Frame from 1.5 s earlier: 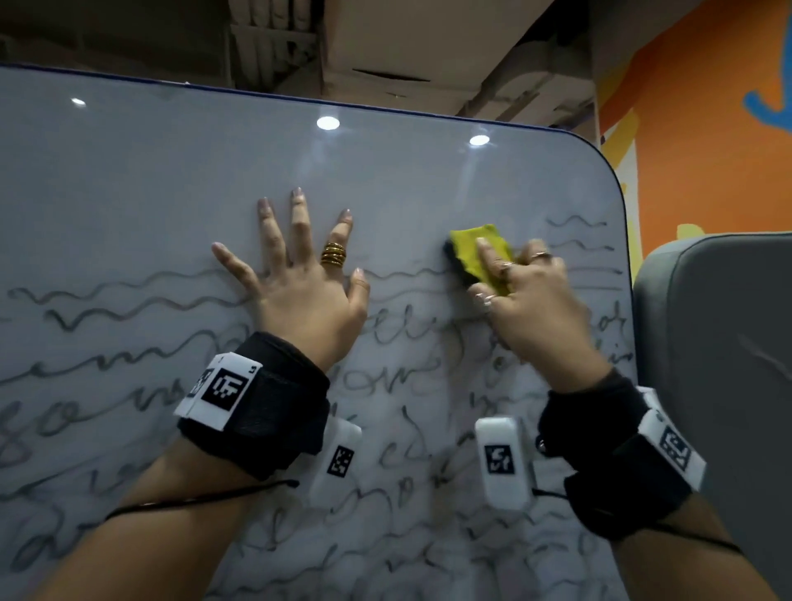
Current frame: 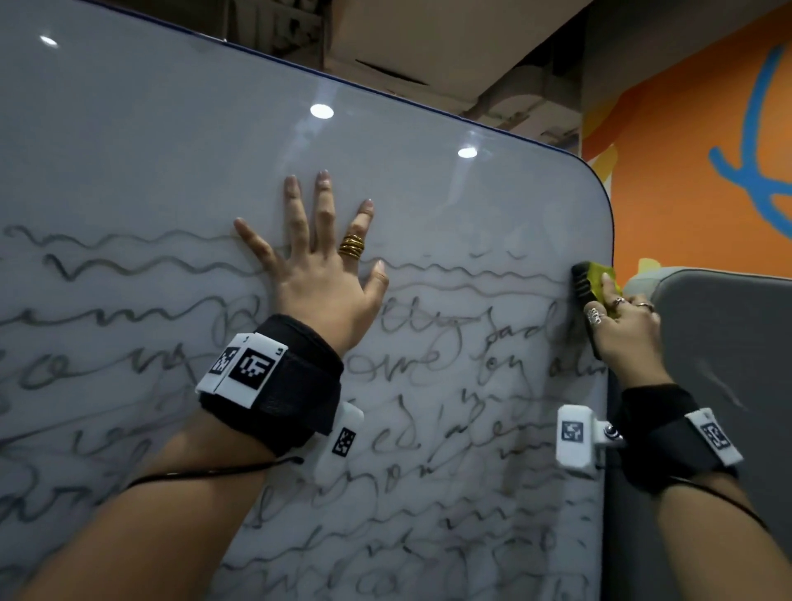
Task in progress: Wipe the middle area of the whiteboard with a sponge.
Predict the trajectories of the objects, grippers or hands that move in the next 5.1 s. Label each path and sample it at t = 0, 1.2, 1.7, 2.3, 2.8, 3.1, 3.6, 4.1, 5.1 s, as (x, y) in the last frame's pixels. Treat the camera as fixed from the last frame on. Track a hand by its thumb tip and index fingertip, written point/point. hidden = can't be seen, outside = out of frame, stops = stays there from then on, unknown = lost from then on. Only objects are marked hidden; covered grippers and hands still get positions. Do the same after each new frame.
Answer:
yellow and black sponge eraser: (594, 301) (598, 316) (582, 322) (485, 283) (431, 303) (491, 310) (498, 316) (459, 324) (346, 283)
left hand: (384, 257)/(369, 190) (378, 257)/(369, 193) (362, 253)/(367, 194) (354, 248)/(360, 191) (347, 262)/(360, 196) (326, 248)/(350, 196) (318, 265)/(349, 207) (313, 263)/(345, 212) (214, 243)/(236, 182)
right hand: (590, 301)/(606, 276) (596, 305)/(604, 314) (579, 303)/(583, 326) (469, 285)/(507, 254) (415, 312)/(443, 263) (478, 302)/(503, 281) (488, 296)/(504, 309) (447, 309)/(479, 303) (321, 289)/(363, 235)

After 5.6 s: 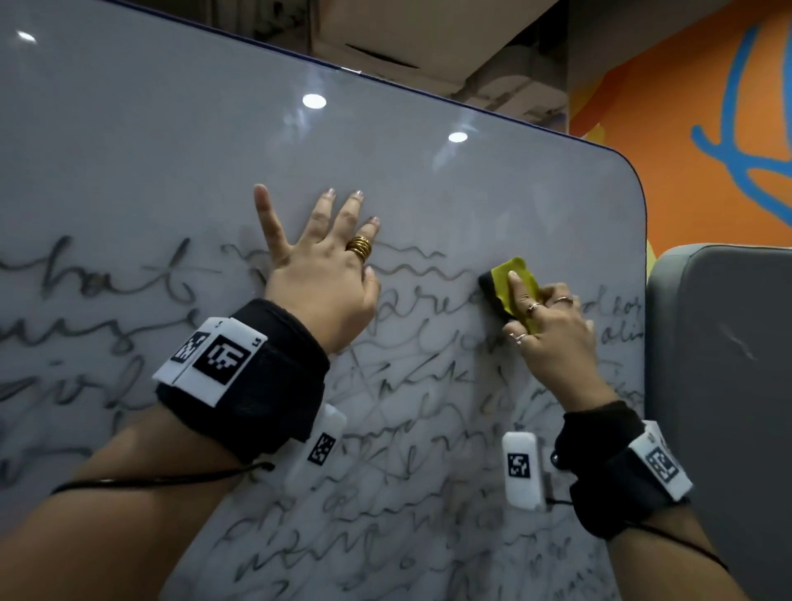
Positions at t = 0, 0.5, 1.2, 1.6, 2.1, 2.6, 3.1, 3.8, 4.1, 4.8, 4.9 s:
yellow and black sponge eraser: (516, 299) (440, 285) (494, 293) (419, 269) (456, 304) (464, 314) (397, 235) (356, 242) (277, 250) (278, 246) (305, 245)
left hand: (377, 253)/(380, 203) (378, 260)/(378, 205) (368, 259)/(378, 207) (362, 283)/(370, 218) (448, 281)/(427, 294) (507, 260)/(411, 292) (456, 269)/(426, 198) (368, 280)/(404, 235) (289, 288)/(326, 244) (300, 281)/(329, 231) (334, 273)/(349, 231)
right hand: (507, 318)/(517, 274) (431, 322)/(431, 279) (483, 328)/(478, 282) (424, 313)/(410, 260) (443, 332)/(465, 279) (460, 346)/(506, 284) (491, 231)/(453, 183) (437, 226)/(443, 155) (423, 249)/(423, 180) (381, 99)/(393, 57) (375, 99)/(385, 61)

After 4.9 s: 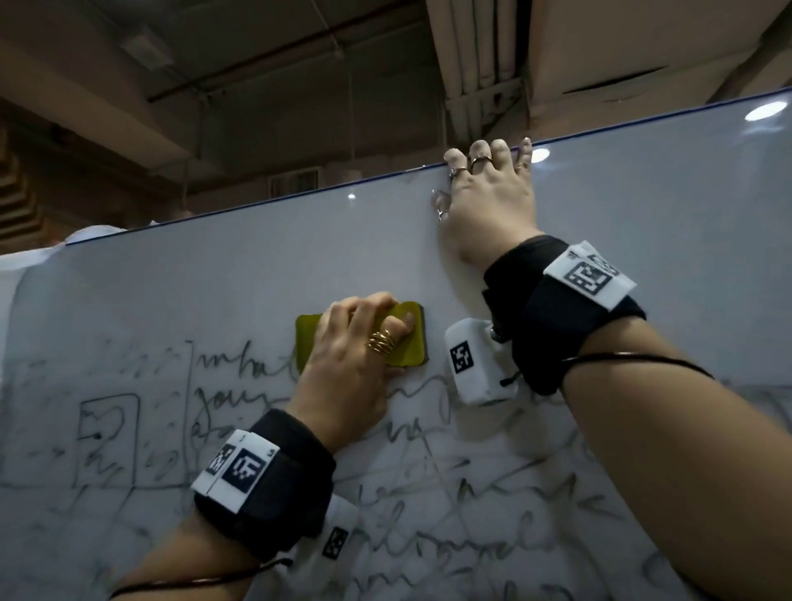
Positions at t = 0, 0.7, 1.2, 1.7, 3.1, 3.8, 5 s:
yellow and black sponge eraser: (360, 337) (296, 335) (264, 344) (231, 345) (130, 352) (119, 358) (47, 370)
left hand: (393, 359)/(406, 317) (322, 364)/(331, 321) (280, 356)/(301, 331) (248, 375)/(272, 337) (143, 389)/(160, 349) (149, 373)/(154, 338) (49, 394)/(75, 367)
right hand: (437, 187)/(453, 146) (391, 194)/(415, 147) (335, 205)/(355, 172) (331, 206)/(358, 172) (261, 261)/(312, 187) (192, 288)/(166, 255) (161, 341)/(157, 300)

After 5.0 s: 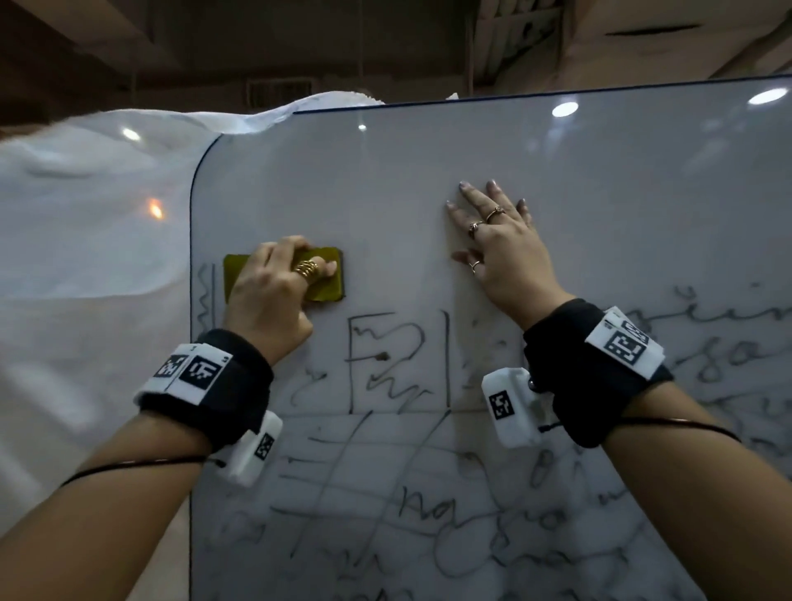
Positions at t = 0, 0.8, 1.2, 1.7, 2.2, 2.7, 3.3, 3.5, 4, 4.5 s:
yellow and black sponge eraser: (285, 276) (281, 275) (230, 294) (157, 285) (152, 310) (203, 302) (183, 284) (185, 353) (192, 370) (214, 355)
left hand: (288, 308)/(319, 275) (290, 323)/(321, 286) (245, 348)/(259, 308) (186, 334)/(199, 297) (191, 321)/(187, 291) (228, 307)/(209, 273) (204, 283)/(185, 258) (208, 348)/(190, 320) (214, 365)/(195, 339) (236, 348)/(216, 330)
right hand: (459, 247)/(450, 196) (457, 259)/(449, 198) (390, 268)/(372, 214) (380, 264)/(368, 216) (382, 275)/(370, 226) (376, 271)/(368, 227) (377, 272)/(367, 230) (378, 276)/(368, 226) (371, 272)/(367, 226) (367, 274)/(367, 228)

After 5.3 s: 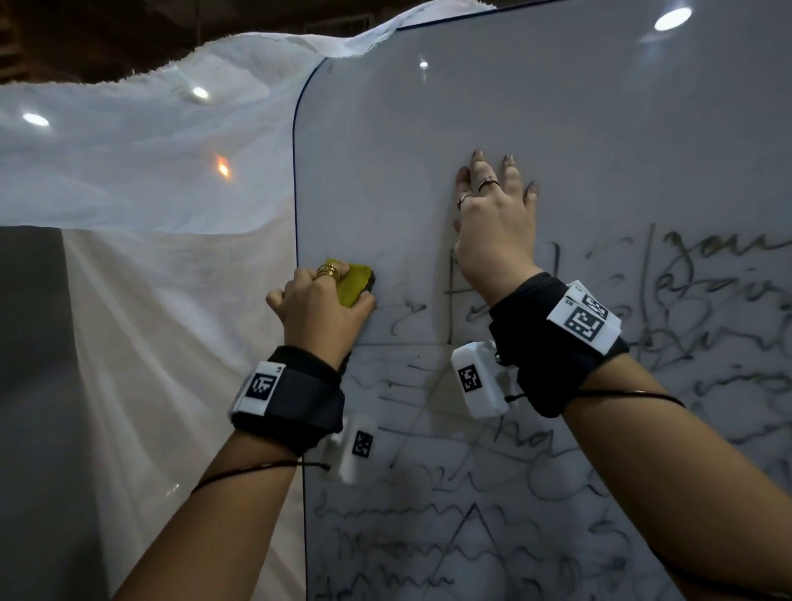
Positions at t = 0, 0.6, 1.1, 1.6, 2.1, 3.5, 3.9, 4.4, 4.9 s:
yellow and black sponge eraser: (345, 294) (359, 290) (351, 298) (410, 385) (428, 411) (480, 278) (437, 284) (445, 308) (509, 300)
left hand: (366, 286)/(346, 268) (383, 281)/(360, 263) (377, 305)/(359, 275) (400, 396)/(395, 316) (381, 402)/(406, 328) (284, 350)/(296, 348) (291, 348)/(301, 351) (300, 347)/(301, 346) (304, 347)/(300, 346)
right hand: (470, 212)/(465, 172) (468, 211)/(463, 168) (472, 235)/(455, 202) (457, 340)/(425, 380) (459, 380)/(399, 407) (477, 325)/(482, 269) (441, 329)/(441, 277) (447, 356)/(446, 296) (495, 343)/(505, 290)

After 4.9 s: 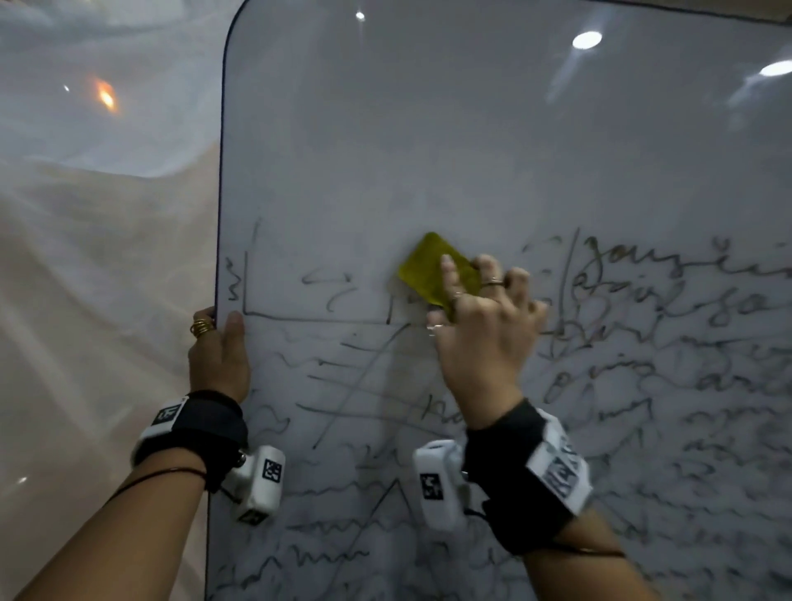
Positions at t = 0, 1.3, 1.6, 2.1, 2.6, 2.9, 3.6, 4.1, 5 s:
yellow and black sponge eraser: (448, 280) (655, 287) (580, 279) (639, 289) (771, 288) (707, 267) (765, 284) (755, 299) (711, 300)
left hand: (229, 313)/(222, 312) (468, 286)/(471, 240) (475, 283)/(470, 252) (489, 275)/(468, 256) (593, 264)/(587, 238) (626, 255)/(621, 222) (637, 268)/(631, 214) (640, 280)/(632, 216) (628, 290)/(637, 220)
right hand: (432, 319)/(445, 271) (633, 306)/(685, 272) (569, 310)/(588, 272) (621, 320)/(643, 282) (745, 299)/(789, 271) (695, 297)/(719, 257) (747, 307)/(769, 267) (726, 319)/(758, 293) (700, 327)/(717, 297)

